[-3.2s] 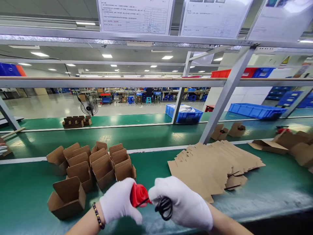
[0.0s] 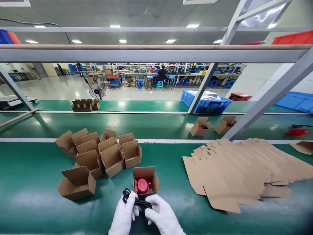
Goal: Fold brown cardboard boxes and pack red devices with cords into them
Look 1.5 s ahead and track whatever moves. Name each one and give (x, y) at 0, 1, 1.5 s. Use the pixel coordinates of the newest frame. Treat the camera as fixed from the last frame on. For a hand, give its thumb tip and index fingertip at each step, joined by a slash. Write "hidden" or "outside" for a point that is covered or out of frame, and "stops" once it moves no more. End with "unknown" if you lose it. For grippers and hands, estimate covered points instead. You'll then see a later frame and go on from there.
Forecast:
red device with black cord: (142, 187) (148, 183) (149, 187)
left hand: (134, 190)/(136, 203) (144, 195)/(142, 185) (137, 172)/(149, 171)
right hand: (146, 213)/(142, 204) (155, 185)/(150, 179) (150, 194)/(151, 187)

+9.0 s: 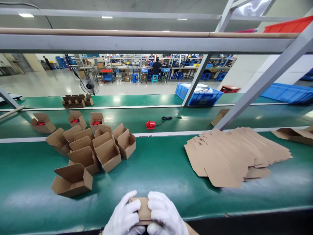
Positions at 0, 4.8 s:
small brown cardboard box: (142, 211) (129, 165)
red device with black cord: (151, 125) (138, 193)
left hand: (141, 227)/(148, 219) (128, 185)/(133, 185)
right hand: (151, 233)/(144, 215) (141, 200)/(134, 193)

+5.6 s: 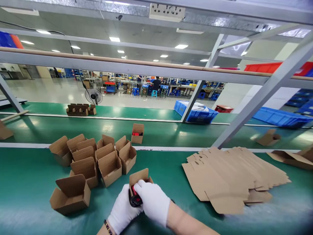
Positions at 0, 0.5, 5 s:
small brown cardboard box: (140, 183) (140, 187) (139, 189)
right hand: (144, 205)/(137, 195) (140, 213)/(131, 194) (142, 204)/(136, 192)

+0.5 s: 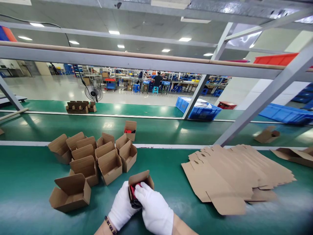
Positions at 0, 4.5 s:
right hand: (141, 211)/(131, 192) (143, 202)/(136, 191)

